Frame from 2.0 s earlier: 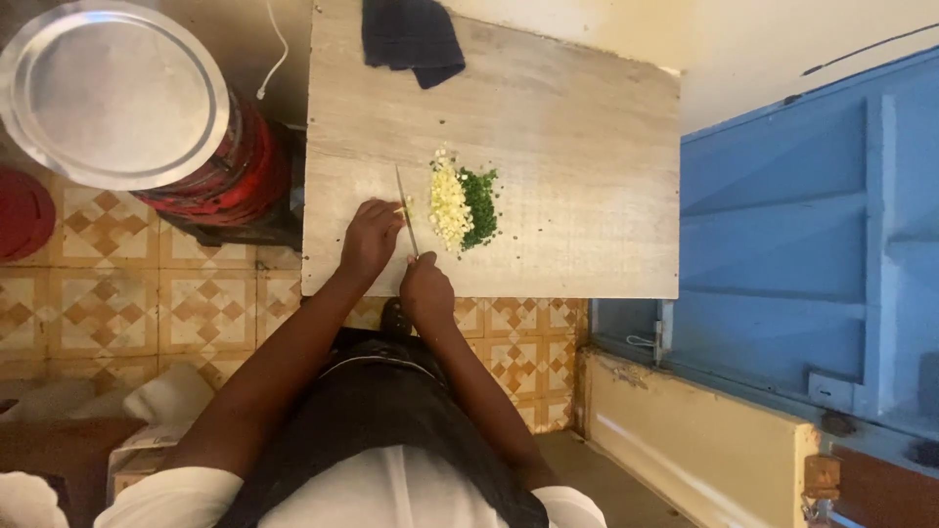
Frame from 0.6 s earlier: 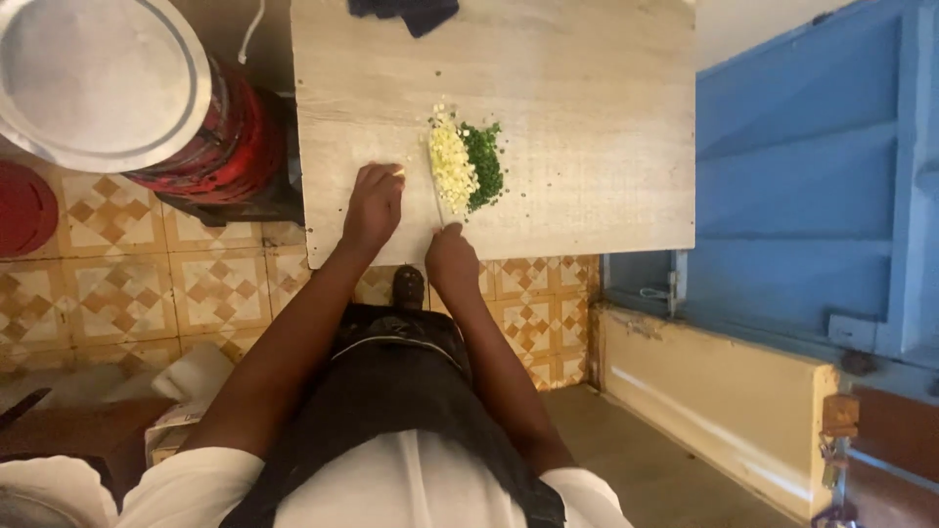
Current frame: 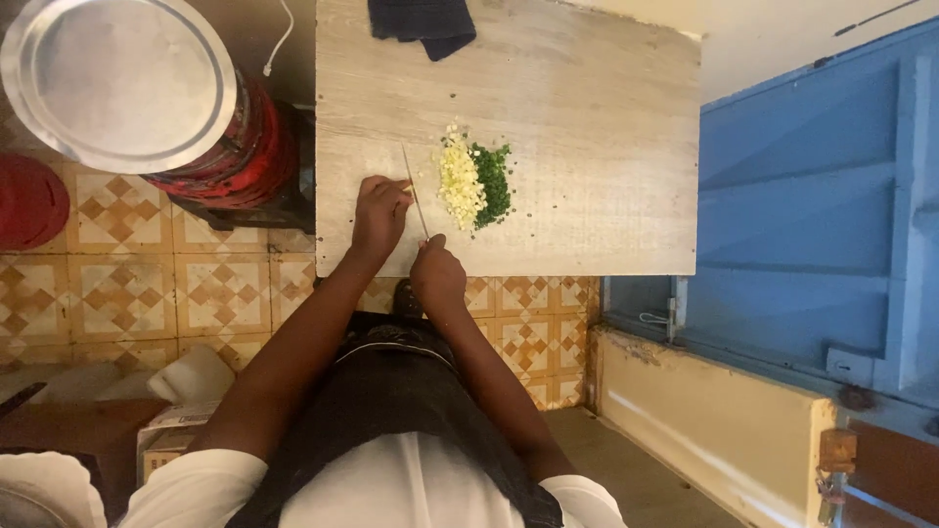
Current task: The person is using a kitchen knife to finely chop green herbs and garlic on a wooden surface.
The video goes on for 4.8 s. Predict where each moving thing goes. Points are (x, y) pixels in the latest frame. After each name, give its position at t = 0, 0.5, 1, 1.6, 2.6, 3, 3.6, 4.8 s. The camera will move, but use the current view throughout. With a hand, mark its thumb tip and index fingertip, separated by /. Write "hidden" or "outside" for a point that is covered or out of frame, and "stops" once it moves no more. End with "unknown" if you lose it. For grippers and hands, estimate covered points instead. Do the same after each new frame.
kitchen knife: (418, 202) (413, 185) (417, 223) (443, 186) (411, 189) (408, 175) (417, 224) (417, 219)
right hand: (423, 244)/(431, 256) (417, 222)/(426, 232) (420, 281)/(427, 268) (443, 224)/(454, 235) (417, 226)/(426, 236) (410, 217)/(419, 226) (410, 273)/(429, 270) (412, 273)/(421, 270)

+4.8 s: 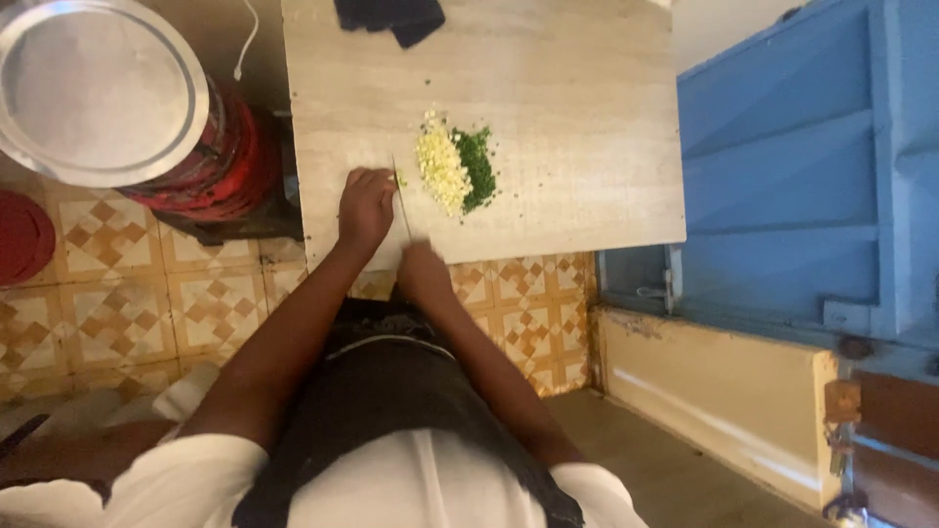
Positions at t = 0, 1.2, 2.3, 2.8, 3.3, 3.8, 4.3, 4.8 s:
kitchen knife: (403, 210) (426, 194) (415, 168) (429, 222) (422, 208) (426, 197) (422, 203) (414, 187)
small pale garlic piece: (396, 179) (417, 186) (415, 182) (415, 180) (412, 183) stops
left hand: (397, 184)/(393, 194) (418, 196)/(416, 194) (419, 187)/(416, 193) (423, 184)/(416, 193) (417, 189)/(412, 198) (413, 189)/(416, 196) (412, 192)/(410, 198) (410, 192)/(408, 198)
right hand: (403, 263)/(412, 260) (435, 233)/(446, 242) (421, 210)/(430, 222) (428, 261)/(441, 265) (425, 252)/(445, 243) (432, 231)/(440, 236) (425, 242)/(435, 251) (420, 227)/(427, 240)

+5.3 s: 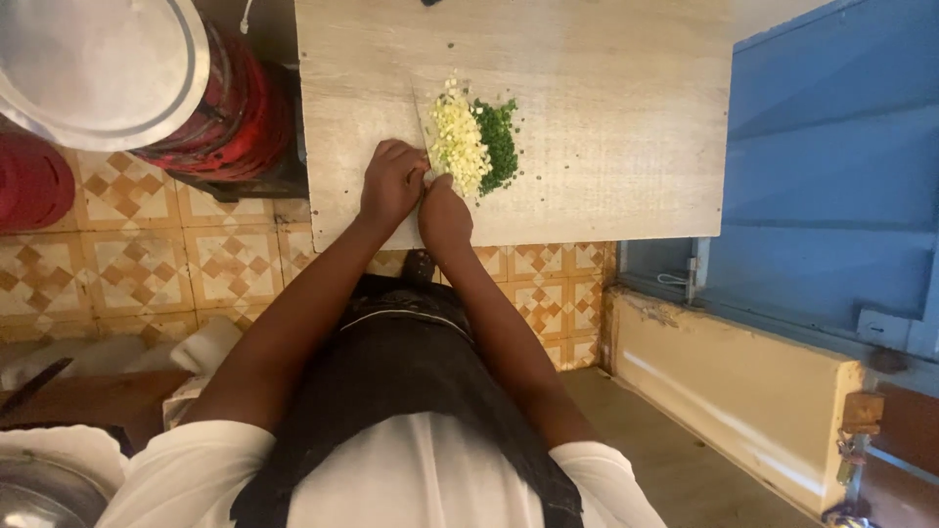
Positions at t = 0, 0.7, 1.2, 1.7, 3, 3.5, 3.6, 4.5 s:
kitchen knife: (427, 144) (436, 208) (437, 190) (444, 186) (463, 203) (452, 190) stops
left hand: (425, 163)/(424, 170) (428, 160)/(423, 171) (428, 163)/(425, 169) (431, 163)/(428, 171) (439, 165)/(442, 157) (435, 162)/(437, 161) stops
right hand: (428, 186)/(439, 193) (436, 259)/(449, 256) (441, 237)/(454, 238) (440, 225)/(453, 228) (462, 247)/(469, 258) (455, 237)/(462, 245) stops

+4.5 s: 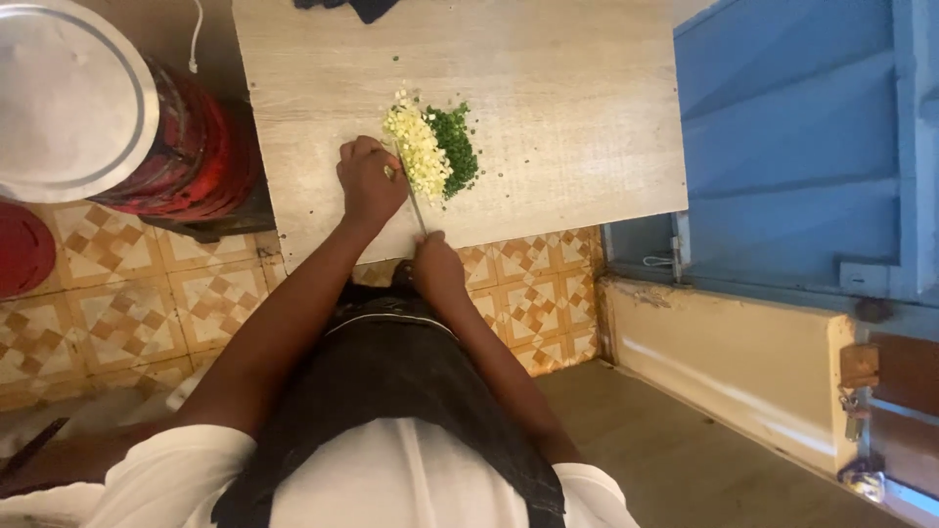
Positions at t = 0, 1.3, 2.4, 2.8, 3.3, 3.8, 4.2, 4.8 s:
kitchen knife: (412, 198) (398, 194) (386, 167) (386, 167) (398, 203) (385, 177) (383, 164) (392, 180)
left hand: (395, 174)/(395, 176) (376, 189)/(374, 168) (379, 177)/(378, 175) stops
right hand: (421, 240)/(430, 250) (415, 237)/(427, 245) (399, 211)/(409, 218) (403, 223)/(412, 210) (407, 265)/(435, 240) (399, 218)/(412, 226) (391, 208)/(411, 210) (399, 216)/(414, 225)

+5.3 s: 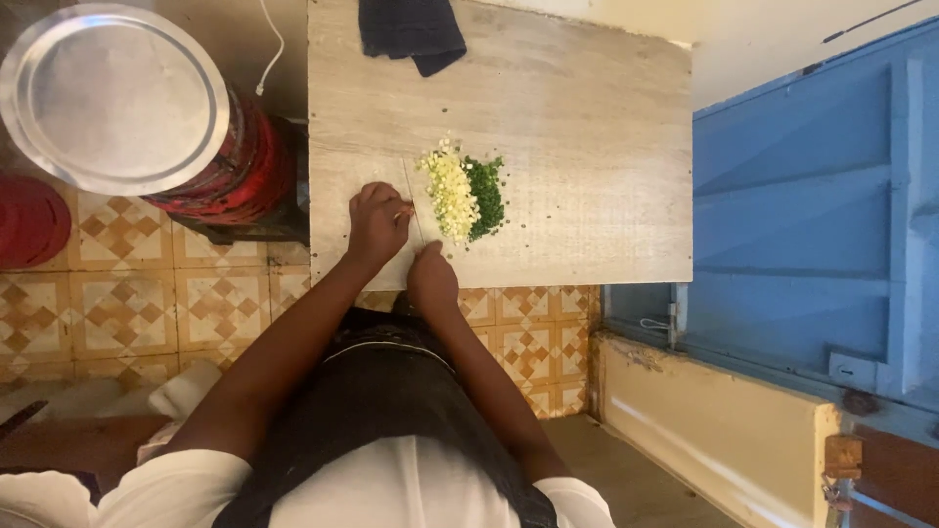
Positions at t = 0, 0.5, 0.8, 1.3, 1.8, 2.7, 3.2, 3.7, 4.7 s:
kitchen knife: (415, 211) (422, 237) (422, 232) (419, 224) (411, 208) (412, 245) (426, 216) (407, 206) (417, 218)
right hand: (421, 256)/(437, 253) (421, 289)/(449, 272) (428, 288)/(442, 266) (423, 263)/(434, 273) (414, 249)/(431, 251) (414, 288)/(439, 275) (424, 255)/(438, 263) (407, 245)/(415, 257) (422, 259)/(437, 266)

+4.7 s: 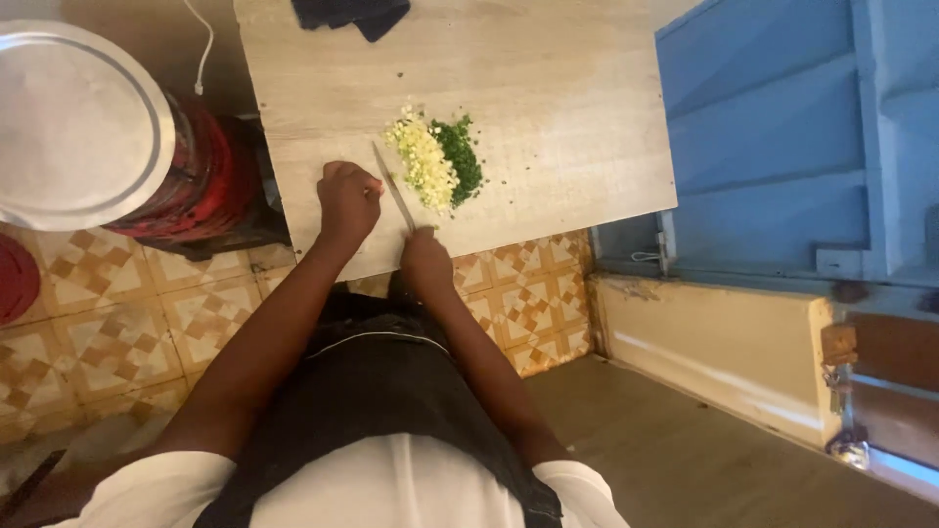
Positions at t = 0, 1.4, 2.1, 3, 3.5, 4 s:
kitchen knife: (396, 194) (380, 189) (412, 191) (428, 207) (412, 181) (439, 210)
small pale garlic piece: (379, 189) (373, 187) (379, 187) (338, 218) (330, 219) (390, 202)
left hand: (376, 188)/(379, 193) (370, 185)/(373, 186) (378, 186)/(378, 187) (339, 221)/(335, 217) (335, 225)/(327, 213) (393, 207)/(391, 206)
right hand: (409, 235)/(426, 239) (389, 233)/(408, 232) (422, 237)/(438, 236) (434, 241)/(440, 239) (424, 232)/(432, 226) (453, 250)/(457, 245)

